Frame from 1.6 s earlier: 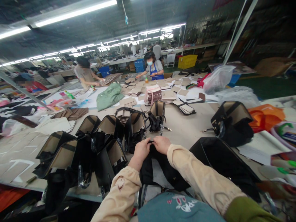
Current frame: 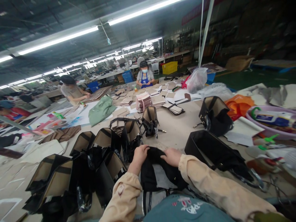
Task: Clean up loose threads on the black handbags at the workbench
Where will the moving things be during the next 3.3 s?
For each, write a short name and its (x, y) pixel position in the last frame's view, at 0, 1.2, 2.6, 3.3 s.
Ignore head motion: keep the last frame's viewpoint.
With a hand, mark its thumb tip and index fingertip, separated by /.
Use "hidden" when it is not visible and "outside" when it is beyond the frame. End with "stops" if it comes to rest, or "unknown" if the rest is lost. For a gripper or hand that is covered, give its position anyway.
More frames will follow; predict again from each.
left hand: (148, 148)/(149, 147) (148, 153)/(149, 152) (148, 153)/(145, 154) (146, 152)/(146, 152)
right hand: (162, 156)/(164, 156) (163, 152)/(164, 154) (152, 150)/(156, 149) (154, 150)/(156, 150)

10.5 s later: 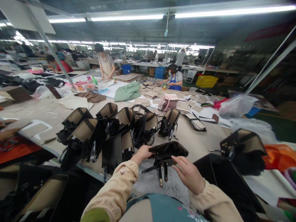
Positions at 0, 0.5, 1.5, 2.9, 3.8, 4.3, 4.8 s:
black handbag with straps: (167, 154) (163, 169) (164, 168) (167, 167) stops
left hand: (154, 153)/(153, 151) (152, 165)/(151, 165) (151, 164)/(151, 164) (155, 158)/(156, 156) (155, 157)/(155, 157) (158, 156)/(159, 156) (158, 155)/(157, 157)
right hand: (175, 165)/(172, 156) (158, 162)/(157, 158) (155, 160)/(149, 157) (162, 156)/(164, 158) (163, 154)/(165, 156) (163, 154)/(165, 156) (168, 153)/(171, 155)

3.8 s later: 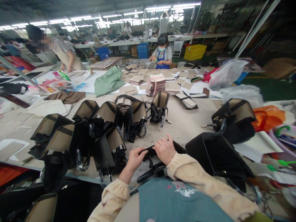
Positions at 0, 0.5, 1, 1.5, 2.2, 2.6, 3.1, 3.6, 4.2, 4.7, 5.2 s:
black handbag with straps: (160, 158) (160, 157) (160, 157) (160, 156) (161, 155) (162, 155) (161, 154) (162, 154) (164, 154) (165, 153) (165, 152)
left hand: (146, 151)/(147, 151) (149, 150)/(150, 149) (149, 148)/(149, 150) (149, 148)/(149, 151) (153, 144)/(154, 145) (154, 145)/(153, 147) (154, 144)/(153, 147) (154, 145)/(153, 147) (160, 142)/(160, 144) (160, 141)/(158, 144) (160, 142)/(158, 146)
right hand: (154, 147)/(157, 148) (154, 146)/(157, 148) (159, 145)/(162, 146) (159, 144)/(162, 145) (161, 144)/(164, 143) (163, 142)/(166, 143) (163, 142)/(165, 142) (163, 141)/(165, 142) (164, 141)/(166, 141) (168, 140)/(170, 140) (168, 140)/(170, 140)

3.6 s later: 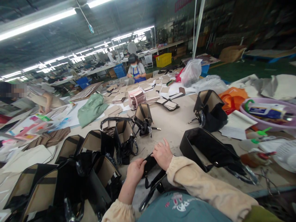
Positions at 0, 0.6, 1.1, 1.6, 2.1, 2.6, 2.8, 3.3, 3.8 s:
black handbag with straps: (154, 169) (156, 169) (157, 166) (157, 166) (158, 165) (159, 165) stops
left hand: (145, 161)/(145, 165) (150, 156)/(151, 159) (149, 155)/(149, 159) (149, 156)/(149, 161) (155, 155)/(155, 153) (154, 153)/(155, 154) (154, 153)/(155, 153) (155, 154)/(156, 157) (155, 150)/(155, 153)
right hand: (152, 155)/(154, 155) (152, 154)/(155, 153) (156, 151)/(158, 151) (156, 151)/(158, 150) (156, 150)/(159, 150) (159, 150)/(161, 150) stops

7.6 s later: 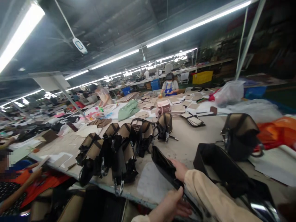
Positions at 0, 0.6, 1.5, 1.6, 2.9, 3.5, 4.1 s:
black handbag with straps: (166, 169) (169, 168) (166, 162) stops
left hand: (181, 186)/(189, 200) (165, 163)/(166, 158) (164, 154)/(164, 155) (164, 154)/(164, 155) (164, 155)/(164, 157) (166, 155)/(165, 156) (168, 157)/(167, 158)
right hand: (177, 172)/(167, 160) (177, 168)/(168, 158) (171, 165)/(171, 157) (171, 163)/(171, 157) (171, 162)/(171, 158) (171, 158)/(172, 161) (171, 158)/(173, 162)

